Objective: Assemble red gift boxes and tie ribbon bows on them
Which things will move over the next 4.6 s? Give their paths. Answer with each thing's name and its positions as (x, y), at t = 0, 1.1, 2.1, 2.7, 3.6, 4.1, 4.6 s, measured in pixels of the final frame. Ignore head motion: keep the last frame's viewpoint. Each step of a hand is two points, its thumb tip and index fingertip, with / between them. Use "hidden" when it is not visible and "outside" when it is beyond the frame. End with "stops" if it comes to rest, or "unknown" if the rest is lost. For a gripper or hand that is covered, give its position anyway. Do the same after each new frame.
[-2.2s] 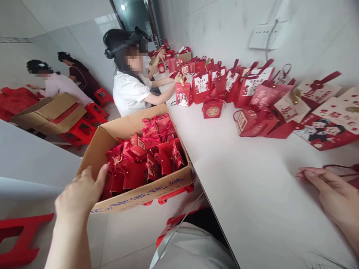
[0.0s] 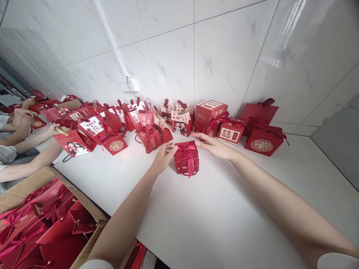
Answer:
small red gift box with gold emblem and ribbon bow: (186, 158) (190, 164) (190, 165) (189, 165) (187, 165) (189, 164) (190, 164)
left hand: (177, 148)/(175, 144) (179, 153)/(179, 140) (179, 161)/(175, 170) (183, 184)/(173, 195) (182, 156)/(180, 152) (183, 155)/(183, 157) (185, 155)/(185, 146)
right hand: (196, 143)/(190, 136) (205, 152)/(192, 142) (191, 157)/(192, 157) (195, 152)/(193, 153) (180, 171)/(181, 164) (186, 167)/(182, 171) (194, 157)/(195, 157)

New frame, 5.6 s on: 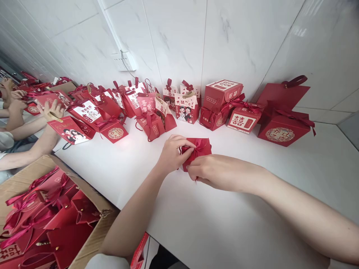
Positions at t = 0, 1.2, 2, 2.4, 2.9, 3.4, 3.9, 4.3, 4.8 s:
left hand: (193, 148)/(195, 149) (182, 148)/(184, 140) (176, 144)/(172, 153) (177, 143)/(173, 154) (176, 145)/(171, 156) (175, 148)/(172, 156) (176, 145)/(170, 156) (178, 147)/(179, 143) (183, 141)/(183, 148)
right hand: (202, 178)/(200, 186) (203, 142)/(200, 144) (205, 138)/(207, 143) (202, 138)/(207, 145) (203, 139)/(207, 149) (202, 136)/(206, 148) (201, 135)/(208, 146) (204, 140)/(209, 142) (191, 146)/(188, 146)

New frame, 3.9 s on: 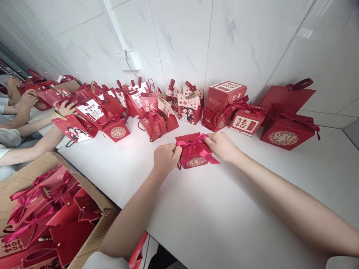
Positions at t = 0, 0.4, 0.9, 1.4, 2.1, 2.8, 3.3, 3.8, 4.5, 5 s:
small red gift box with gold emblem and ribbon bow: (193, 152) (191, 155) (191, 155) (192, 156) (192, 157) (192, 159) (193, 159) (191, 157) (188, 154) (190, 154)
left hand: (178, 146)/(172, 157) (180, 148)/(182, 143) (185, 141)/(185, 149) (186, 143)/(181, 153) (185, 141)/(182, 150) (183, 145)/(179, 153) (185, 144)/(179, 153) (178, 137)/(176, 154) (174, 139)/(170, 148) (180, 144)/(176, 152)
right hand: (204, 136)/(210, 147) (207, 141)/(212, 144) (193, 147)/(190, 147) (192, 148)/(191, 149) (194, 148)/(193, 149) (192, 151)/(192, 153) (193, 152)/(193, 153) (203, 143)/(212, 148) (206, 143)/(209, 143) (196, 140)/(206, 149)

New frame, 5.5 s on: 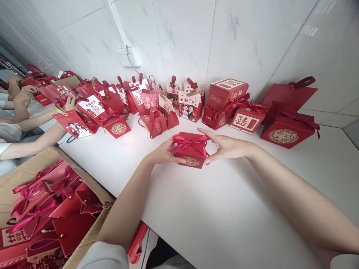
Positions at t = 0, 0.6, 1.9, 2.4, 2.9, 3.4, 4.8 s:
small red gift box with gold emblem and ribbon bow: (190, 150) (188, 145) (191, 142) (190, 137) (193, 140) (192, 142) (187, 130)
left hand: (186, 163)/(190, 140) (185, 157)/(184, 131) (185, 143)/(184, 133) (182, 136)/(180, 133) (184, 141)/(180, 133) (179, 137)/(180, 135) (171, 131)/(185, 130)
right hand: (207, 163)/(199, 127) (200, 159)/(195, 134) unknown

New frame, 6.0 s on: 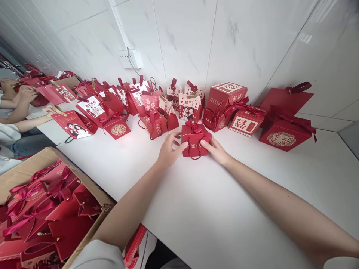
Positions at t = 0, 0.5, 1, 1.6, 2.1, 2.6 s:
small red gift box with gold emblem and ribbon bow: (195, 141) (195, 144) (187, 138) (193, 146) (193, 146) (172, 129)
left hand: (187, 145)/(183, 132) (188, 144)/(185, 139) (191, 149)/(179, 133) (181, 138)/(185, 135) (183, 139)/(185, 137) (156, 125)/(171, 128)
right hand: (201, 140)/(199, 127) (206, 137)/(195, 133) (205, 138)/(201, 127) (204, 142)/(198, 136) (202, 139)/(196, 137) (213, 129)/(200, 128)

